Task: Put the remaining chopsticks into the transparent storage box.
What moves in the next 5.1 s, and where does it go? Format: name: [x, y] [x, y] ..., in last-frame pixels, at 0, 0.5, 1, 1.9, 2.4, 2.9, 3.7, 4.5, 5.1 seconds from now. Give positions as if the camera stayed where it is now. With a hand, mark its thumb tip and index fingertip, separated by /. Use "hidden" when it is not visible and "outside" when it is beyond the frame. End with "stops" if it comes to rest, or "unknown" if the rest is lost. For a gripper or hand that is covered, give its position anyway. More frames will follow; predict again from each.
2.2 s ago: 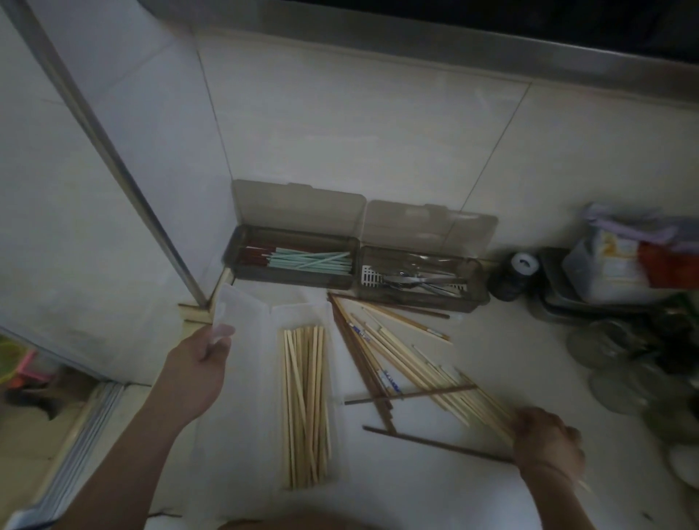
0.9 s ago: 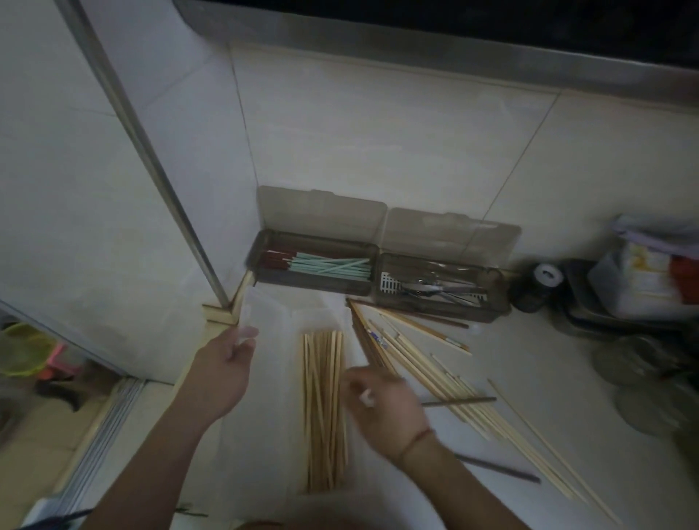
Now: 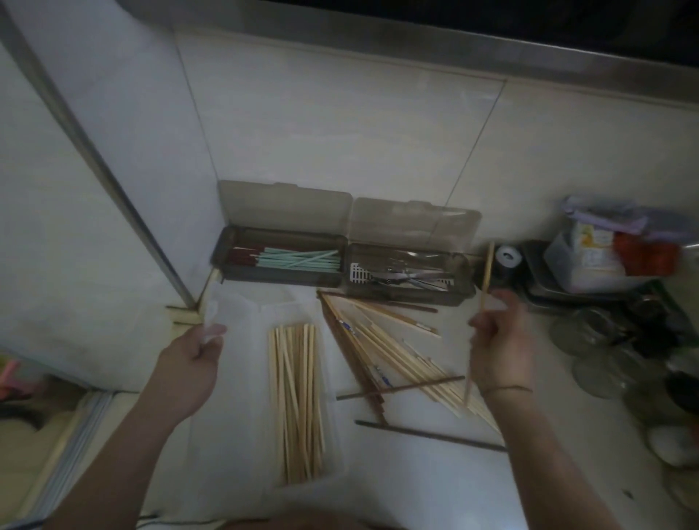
transparent storage box with hinged lid: [269, 391] [265, 393] [267, 395] [267, 400] [264, 401] [261, 404] [268, 399] stops
pale bamboo chopstick: [478, 326] [297, 377] hidden hidden hidden hidden hidden hidden hidden
orange-brown bamboo chopstick: [391, 316] [391, 316] [391, 316] [394, 320] [333, 335] [304, 412] hidden hidden hidden
pale bamboo chopstick: hidden hidden hidden hidden hidden [482, 411] [475, 402] [523, 347] [279, 388]
left hand: [215, 337]/[228, 331] [214, 334]/[222, 328] [212, 339]/[220, 330] [207, 342]/[216, 335] [232, 357]/[192, 308] [241, 385]/[210, 327] [241, 382]/[215, 334] [221, 369]/[176, 325] [222, 366]/[186, 330]
right hand: [484, 320]/[481, 291] [304, 401]/[285, 367] [351, 335]/[343, 337] [447, 336]/[438, 325] [351, 380]/[336, 365] [312, 459]/[312, 451] [466, 397]/[469, 396] [520, 362]/[514, 348] [287, 394]/[274, 365]

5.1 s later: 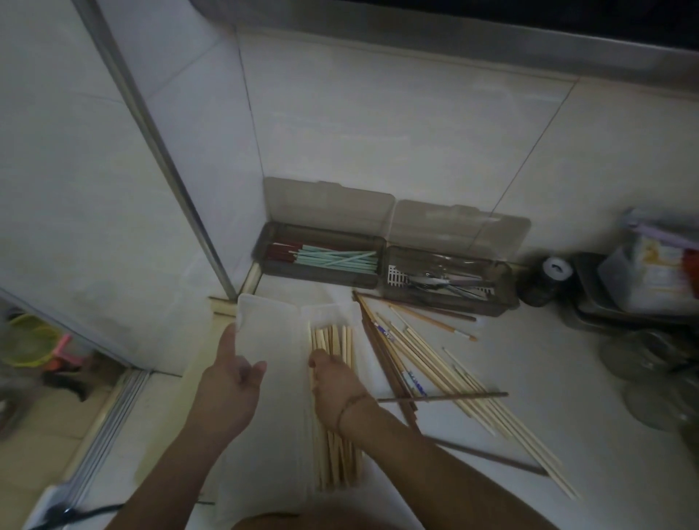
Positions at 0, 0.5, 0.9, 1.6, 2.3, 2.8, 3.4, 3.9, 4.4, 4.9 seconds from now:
pale bamboo chopstick: [509, 420] [506, 417] [505, 416] [551, 425] [330, 376] hidden hidden hidden hidden hidden
pale bamboo chopstick: hidden hidden hidden hidden [503, 422] [503, 422] [511, 428] [569, 383] [332, 393] hidden
left hand: [262, 360]/[230, 323] [271, 366]/[237, 314] [291, 397]/[271, 344] [287, 410]/[273, 350] [278, 380]/[256, 328] [273, 372]/[255, 327] [276, 377]/[261, 333] [278, 382]/[259, 335] [264, 383]/[256, 333] [264, 381]/[264, 334]
right hand: [321, 393]/[310, 363] [484, 372]/[479, 367] [516, 446]/[523, 431] [587, 466]/[578, 456] [338, 414]/[333, 407] [426, 383]/[423, 371] [521, 435]/[516, 430] [566, 408]/[556, 388] [336, 392]/[331, 377] [502, 419]/[502, 416]

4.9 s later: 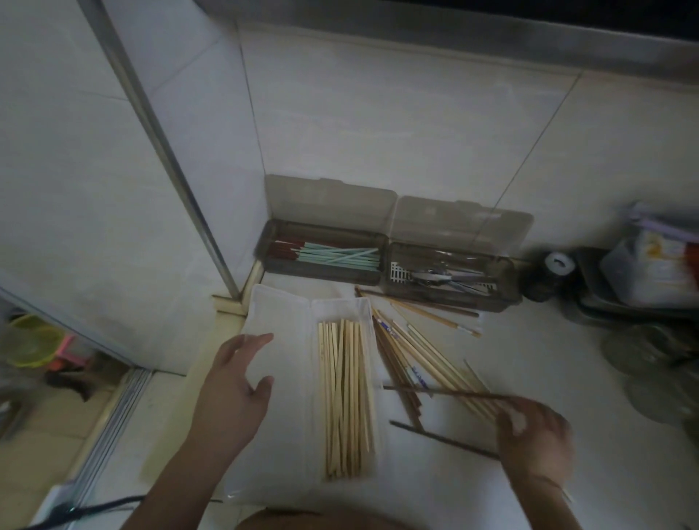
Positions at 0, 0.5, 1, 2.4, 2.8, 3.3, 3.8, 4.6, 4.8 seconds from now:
pale bamboo chopstick: [513, 424] [527, 435] [619, 427] hidden hidden hidden hidden hidden hidden
pale bamboo chopstick: hidden hidden [460, 376] [459, 376] [463, 362] [349, 352] [346, 398] stops
pale bamboo chopstick: hidden hidden hidden hidden hidden [465, 384] [465, 384] [455, 352] [442, 305]
right hand: [506, 413]/[506, 410] [526, 449]/[535, 465] [610, 426]/[605, 425] [478, 383]/[467, 382] [491, 378]/[487, 381] [354, 417]/[351, 418] [381, 390]/[371, 391] [455, 355]/[453, 357] [443, 320]/[440, 322]

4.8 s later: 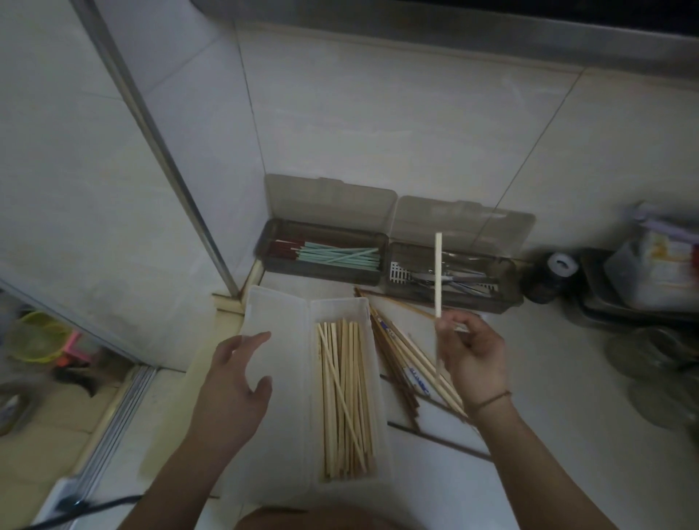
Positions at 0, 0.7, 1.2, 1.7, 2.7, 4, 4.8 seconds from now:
pale bamboo chopstick: [438, 306] [339, 395] hidden hidden hidden hidden hidden
pale bamboo chopstick: hidden hidden hidden hidden [440, 381] [341, 400] hidden
dark brown wooden chopstick: [448, 409] [448, 409] [448, 409] [448, 409] [448, 409] [448, 409] [510, 386]
right hand: [439, 321]/[436, 323] [333, 391]/[324, 382] [456, 394]/[453, 391] [471, 380]/[462, 378] [409, 357]/[402, 353] [343, 423]/[335, 416] [505, 392]/[508, 388]

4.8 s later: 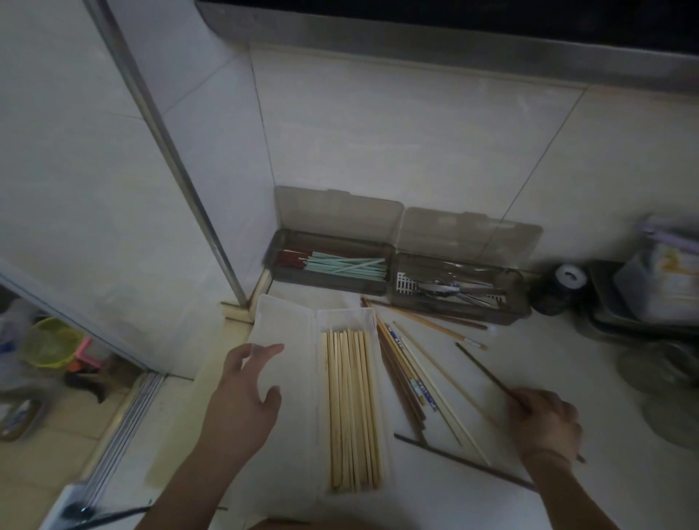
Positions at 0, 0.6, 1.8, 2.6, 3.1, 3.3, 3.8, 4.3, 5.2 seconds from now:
pale bamboo chopstick: [447, 403] [447, 403] [438, 397] [451, 374] [346, 394] [353, 406] [351, 409] [351, 409] hidden
orange chopstick with white band: [440, 328] [440, 328] [440, 328] [440, 328] [440, 328] [440, 328] [439, 327] [438, 324] [356, 408]
right hand: [513, 405]/[516, 401] [482, 401]/[476, 400] [441, 407]/[449, 402] [454, 389]/[445, 367] [352, 444]/[346, 432] [354, 443]/[349, 438] [459, 339]/[460, 329] [467, 339]/[465, 335] [352, 471]/[347, 450]

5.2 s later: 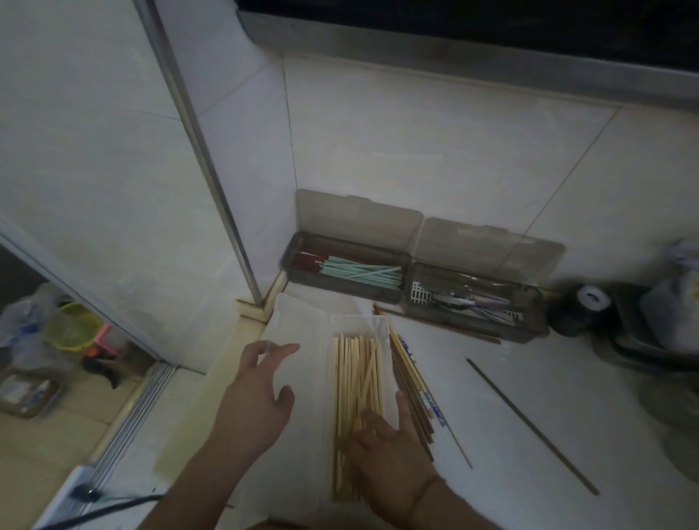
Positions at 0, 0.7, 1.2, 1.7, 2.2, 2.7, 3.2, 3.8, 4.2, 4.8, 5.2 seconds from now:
bamboo chopstick with blue pattern: [436, 408] [438, 408] [515, 375] [347, 421] stops
bamboo chopstick with blue pattern: hidden hidden [417, 377] [417, 377] [417, 377] [418, 377] [400, 352] [336, 421] stops
golden bamboo chopstick: hidden hidden hidden hidden hidden hidden [409, 373] [409, 373] [415, 376] [429, 388] [434, 362]
right hand: [356, 479]/[352, 457] [459, 432]/[465, 438] [574, 333]/[564, 322] [343, 432]/[327, 398] [447, 432]/[442, 426] [445, 399]/[445, 399] [401, 414]/[389, 407] [401, 399]/[392, 399] [437, 418]/[431, 415] [454, 432]/[457, 431] [463, 410]/[451, 411]

